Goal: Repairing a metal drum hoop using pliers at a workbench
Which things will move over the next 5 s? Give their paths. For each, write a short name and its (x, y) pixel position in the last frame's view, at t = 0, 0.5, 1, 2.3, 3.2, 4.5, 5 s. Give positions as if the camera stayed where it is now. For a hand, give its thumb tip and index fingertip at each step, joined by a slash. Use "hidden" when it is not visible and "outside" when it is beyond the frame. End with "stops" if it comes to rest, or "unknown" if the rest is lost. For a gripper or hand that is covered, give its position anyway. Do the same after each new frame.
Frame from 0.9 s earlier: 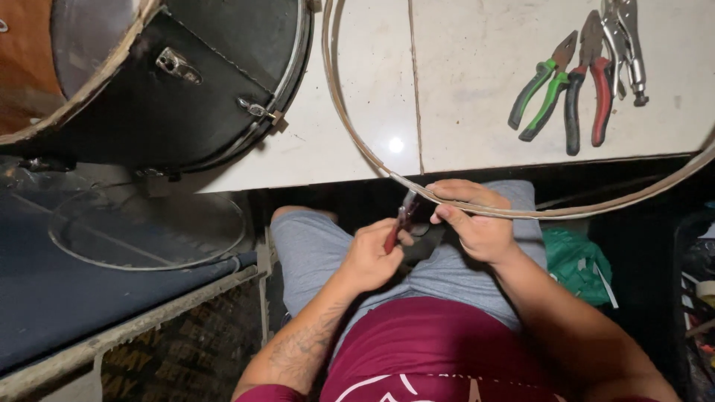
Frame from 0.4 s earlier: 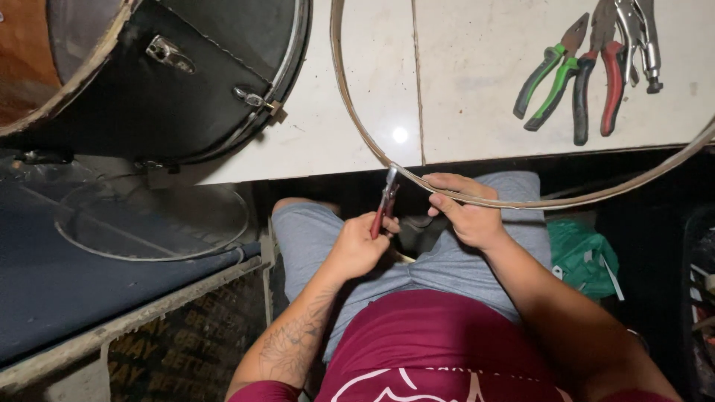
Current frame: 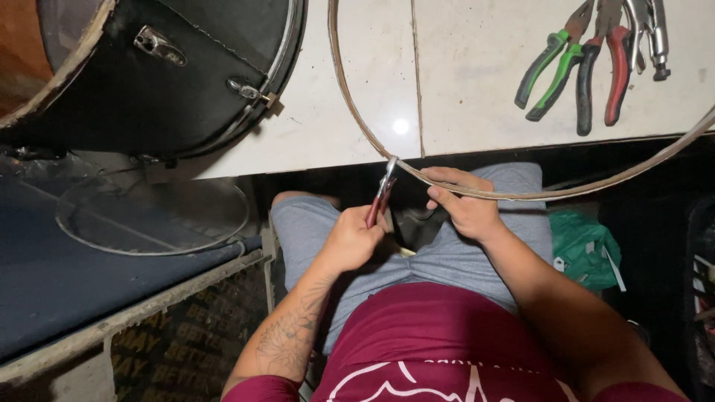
small pliers with dark red handles: (381, 193) (403, 197) (410, 188) (419, 183) (405, 192) (412, 188) (410, 185)
left hand: (379, 230)/(387, 230) (403, 216)/(416, 204) (421, 195)/(424, 196) (419, 192)/(431, 190) (413, 211)/(425, 213) (413, 208)/(423, 208) (412, 195)/(420, 192)
right hand: (430, 187)/(430, 171) (438, 182)/(437, 163) (457, 199)/(455, 173) (475, 199)/(467, 183) (466, 185)/(440, 173) (475, 170)/(462, 207) (477, 175)/(461, 216)

